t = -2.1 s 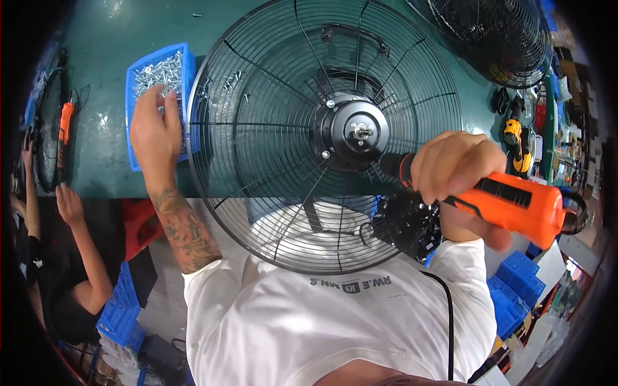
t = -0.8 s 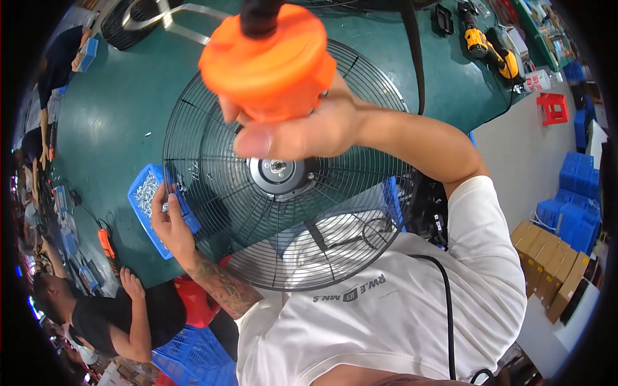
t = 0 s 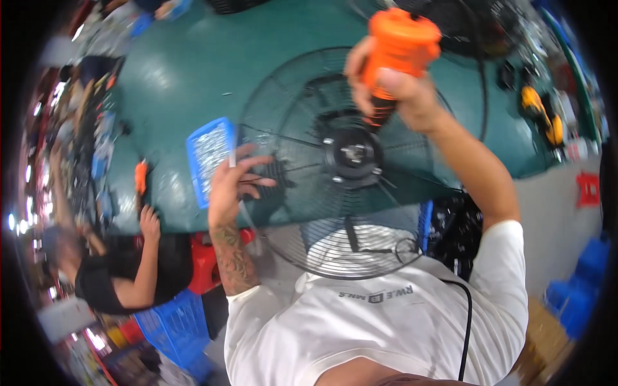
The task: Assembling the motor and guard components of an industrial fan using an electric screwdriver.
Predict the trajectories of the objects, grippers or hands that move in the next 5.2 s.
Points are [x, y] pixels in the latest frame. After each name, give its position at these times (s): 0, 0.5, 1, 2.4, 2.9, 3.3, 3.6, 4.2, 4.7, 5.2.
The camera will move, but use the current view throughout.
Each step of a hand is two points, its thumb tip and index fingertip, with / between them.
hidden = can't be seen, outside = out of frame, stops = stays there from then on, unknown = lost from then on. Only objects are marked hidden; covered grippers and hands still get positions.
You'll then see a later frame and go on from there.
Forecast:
orange electric screwdriver: [394, 63] [520, 67] [504, 178] [462, 114] stops
wire fan guard with motor: [350, 157] [311, 130] [156, 77] [151, 82] stops
black fan motor with handle: hidden hidden hidden hidden [471, 219] [373, 193] [344, 161] [346, 150] stops
left hand: [245, 162]/[252, 148] [219, 181]/[236, 159] [147, 99]/[153, 96] [373, 176]/[374, 168] [380, 187]/[384, 173] [372, 225]/[346, 160] [353, 186]/[311, 151] [356, 188]/[317, 150] [355, 190]/[318, 152] [357, 185]/[322, 147]
right hand: [374, 75]/[352, 74] [562, 57]/[536, 37] [536, 174]/[518, 160] [434, 225]/[430, 227] [457, 232]/[463, 233] [387, 135]/[382, 144] [349, 112]/[350, 96] [350, 182]/[349, 120] [350, 186]/[350, 127] [351, 178]/[356, 120]

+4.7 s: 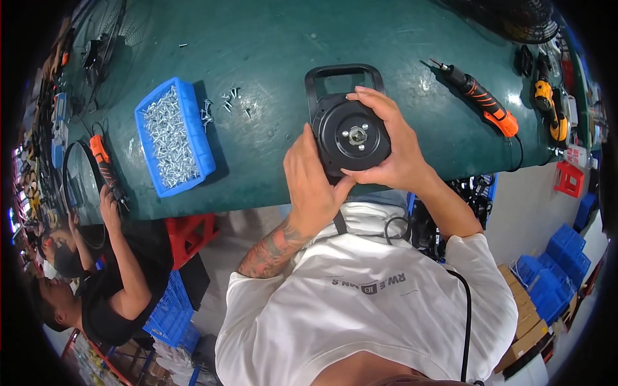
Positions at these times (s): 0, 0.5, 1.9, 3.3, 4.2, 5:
left hand: [351, 172]/[309, 127] [354, 166]/[314, 121] [361, 167]/[305, 121] [208, 235]/[225, 159] [229, 223]/[244, 164] [184, 150]/[180, 140]
right hand: [349, 173]/[359, 99] [350, 162]/[367, 90] unknown

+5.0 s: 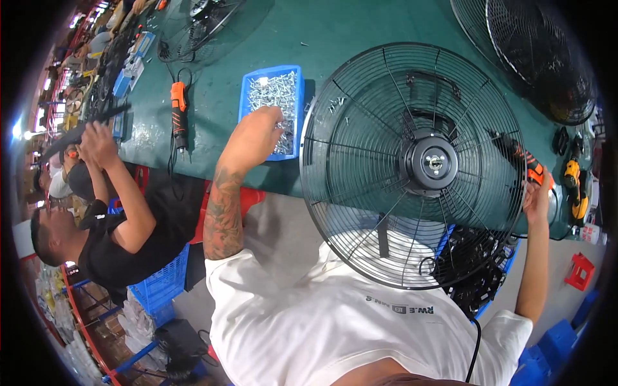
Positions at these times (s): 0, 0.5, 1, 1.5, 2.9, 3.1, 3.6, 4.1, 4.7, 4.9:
orange electric screwdriver: [522, 159] [528, 174] [546, 175] [581, 163] [558, 133] [548, 129] [532, 101] [476, 101] [491, 113] [541, 137]
small bunch of silver screws: [277, 122] [245, 108] [249, 111] [332, 119] [298, 134] [261, 124] [297, 125] [296, 131] [284, 120] [300, 124]
left hand: [278, 130]/[278, 120] [232, 106]/[241, 101] [244, 98]/[250, 102] [346, 121]/[347, 123] [289, 127]/[304, 119] [250, 114]/[267, 116] [309, 120]/[312, 115] [310, 120]/[311, 113] [281, 117]/[287, 102] [301, 120]/[311, 118]
right hand: [546, 169]/[528, 177] [546, 189]/[534, 183] [558, 189]/[557, 181] [578, 134]/[587, 137] [546, 105]/[549, 100] [530, 95]/[536, 92] [521, 122]/[498, 87] [529, 140]/[499, 100] [537, 133]/[497, 84] [604, 190]/[572, 100]

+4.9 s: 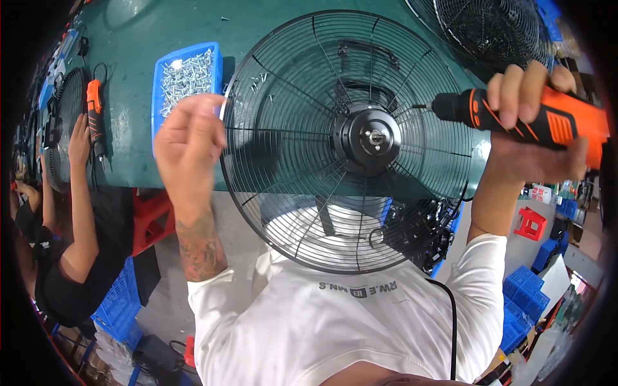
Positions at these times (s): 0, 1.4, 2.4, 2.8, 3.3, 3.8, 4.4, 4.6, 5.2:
orange electric screwdriver: [521, 116] [452, 80] [439, 68] [438, 60] [446, 72] [526, 134] [502, 255] [495, 250] [448, 162]
small bunch of silver screws: [216, 110] hidden hidden hidden hidden [319, 155] [358, 184] [354, 191] hidden
left hand: [216, 105]/[228, 101] [238, 111]/[218, 94] [233, 101]/[231, 96] [232, 101]/[231, 96] [291, 146]/[304, 116] [312, 161]/[353, 115] [332, 190]/[386, 141] [333, 193]/[390, 146] [192, 97]/[190, 82]
right hand: [581, 171]/[552, 82] [529, 109]/[450, 21] [444, 74]/[390, 43] [427, 63]/[384, 43] [418, 87]/[382, 43] [585, 169]/[532, 65] [526, 337]/[557, 254] [528, 334]/[553, 247] [446, 196]/[406, 110]

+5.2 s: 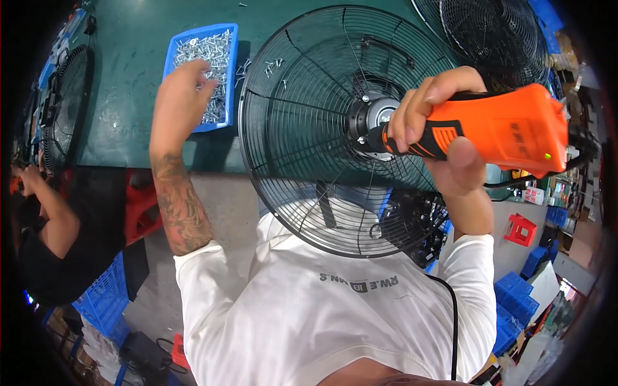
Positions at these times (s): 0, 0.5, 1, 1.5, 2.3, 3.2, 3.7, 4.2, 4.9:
orange electric screwdriver: [468, 130] [438, 138] [455, 131] [522, 252] [518, 172] [493, 161] [535, 177] [527, 182] [476, 201]
black fan motor with handle: [375, 123] [375, 123] [375, 123] [375, 123] [375, 123] [375, 123] [382, 127] [383, 99] outside
round wire fan guard: [360, 128] [360, 128] [360, 128] [360, 128] [360, 128] [367, 130] [360, 131] [366, 104] outside
silver screw: hidden [198, 74] [345, 148] [373, 173] [431, 155] hidden hidden hidden hidden
left hand: [205, 74]/[204, 60] [204, 73]/[198, 80] [337, 151]/[339, 139] [363, 180]/[367, 169] [265, 75]/[238, 50] [249, 81]/[246, 60] [254, 120]/[259, 104] [291, 130]/[304, 116] outside
right hand: [471, 153]/[428, 89] [449, 220]/[413, 127] [453, 176]/[401, 97] [532, 306]/[548, 226] [525, 196]/[498, 137] [493, 220]/[468, 151] [536, 219]/[517, 155] [558, 176]/[548, 157] [492, 193]/[482, 182]

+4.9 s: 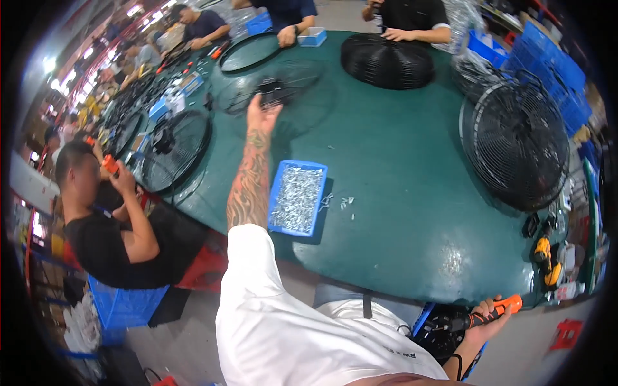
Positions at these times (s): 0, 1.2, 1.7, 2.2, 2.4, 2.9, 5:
orange electric screwdriver: [492, 311] [482, 261] stops
black fan motor with handle: hidden hidden hidden hidden hidden [446, 325] [395, 254]
left hand: [254, 97]/[267, 98] [405, 295]/[413, 283] [415, 295]/[419, 286] [418, 298]/[421, 289] [414, 294]/[417, 286] [421, 298]/[430, 285] [390, 286]/[375, 242]
right hand: [511, 302]/[501, 294] [431, 338]/[427, 339] [435, 329]/[429, 335] [434, 328]/[427, 335] [449, 332]/[444, 334] [481, 334]/[480, 326] [402, 260]/[406, 233]

